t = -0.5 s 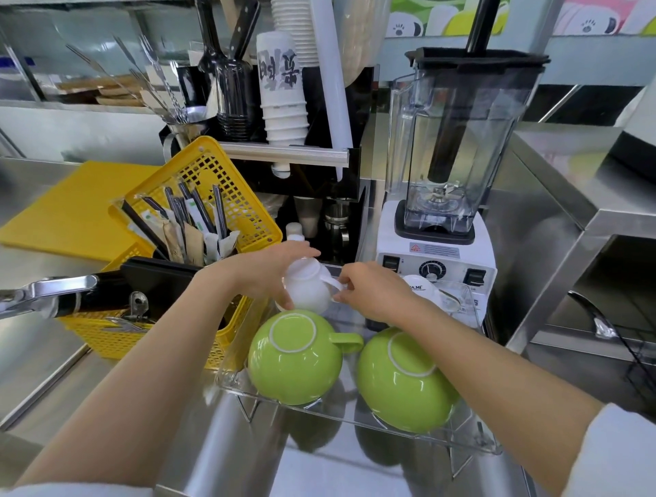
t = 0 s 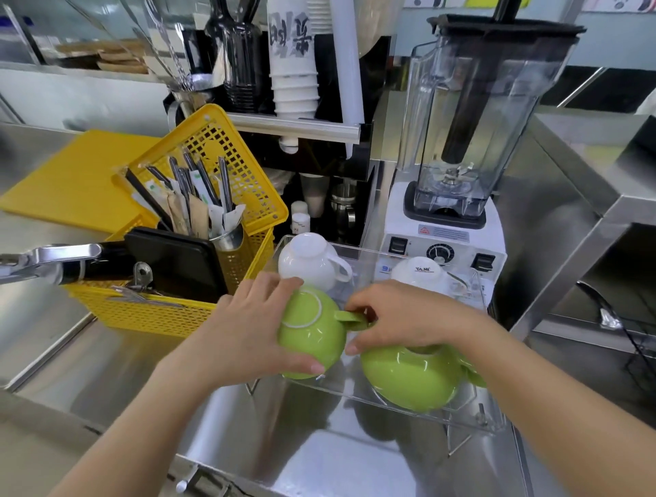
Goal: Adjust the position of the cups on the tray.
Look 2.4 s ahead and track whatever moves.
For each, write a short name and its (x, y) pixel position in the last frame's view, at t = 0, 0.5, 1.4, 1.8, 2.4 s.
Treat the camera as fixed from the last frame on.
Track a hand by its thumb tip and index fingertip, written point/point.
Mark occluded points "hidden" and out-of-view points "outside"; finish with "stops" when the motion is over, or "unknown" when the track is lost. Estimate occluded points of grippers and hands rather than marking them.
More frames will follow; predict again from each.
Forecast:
left hand: (329, 376)/(306, 275) (306, 363)/(296, 274) (331, 267)/(314, 234) (402, 324)/(383, 263) (439, 363)/(424, 311)
right hand: (340, 350)/(349, 326) (343, 348)/(334, 328) (357, 282)/(350, 270) (436, 285)/(428, 276) (479, 379)/(469, 361)

